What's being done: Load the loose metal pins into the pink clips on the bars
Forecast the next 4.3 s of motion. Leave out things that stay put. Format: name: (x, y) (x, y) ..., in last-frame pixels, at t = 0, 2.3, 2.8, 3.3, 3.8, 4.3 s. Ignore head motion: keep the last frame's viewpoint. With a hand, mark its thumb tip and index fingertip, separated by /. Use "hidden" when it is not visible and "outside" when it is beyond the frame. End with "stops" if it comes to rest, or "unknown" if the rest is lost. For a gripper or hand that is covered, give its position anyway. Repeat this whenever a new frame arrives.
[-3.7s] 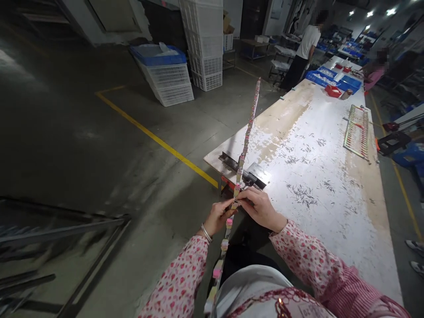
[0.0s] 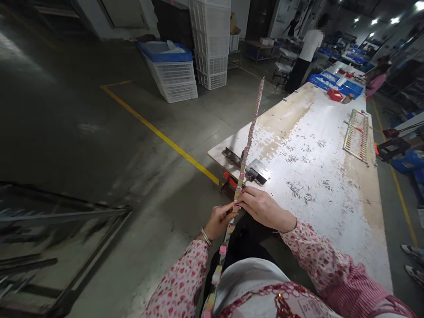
small metal pin: hidden hidden (298, 191) (302, 195) (254, 223) (245, 227)
right hand: (241, 203)/(239, 206) (284, 194)/(282, 192) (299, 193)/(298, 192) (305, 195)/(301, 193) (262, 223)/(257, 223) (250, 228)/(245, 228)

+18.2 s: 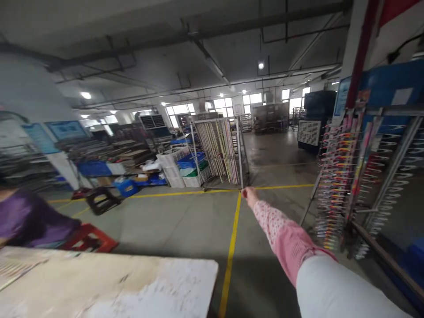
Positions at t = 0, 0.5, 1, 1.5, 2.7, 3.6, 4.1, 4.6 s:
small metal pin: (242, 193) (228, 249) outside hidden hidden hidden hidden hidden

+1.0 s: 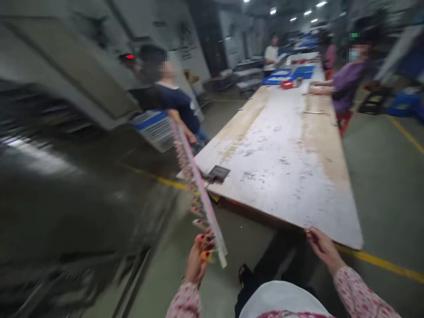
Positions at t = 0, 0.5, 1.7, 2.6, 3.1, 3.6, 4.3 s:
small metal pin: (306, 231) (196, 227) (190, 227) hidden hidden hidden hidden
small metal pin: hidden hidden hidden (260, 181) (226, 204) (193, 243) (183, 248)
right hand: (314, 226)/(316, 230) (200, 224)/(202, 222) (193, 227)/(191, 226) (258, 187)/(258, 187) (227, 203)/(230, 204) (195, 239)/(198, 240) (186, 246)/(186, 248)

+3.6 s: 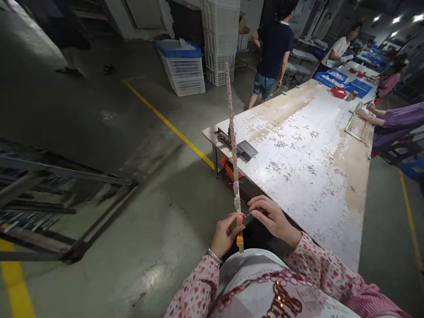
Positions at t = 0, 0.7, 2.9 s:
small metal pin: (247, 215) (237, 215) hidden
right hand: (253, 213)/(250, 213) (243, 215)/(238, 216) (303, 184)/(303, 184)

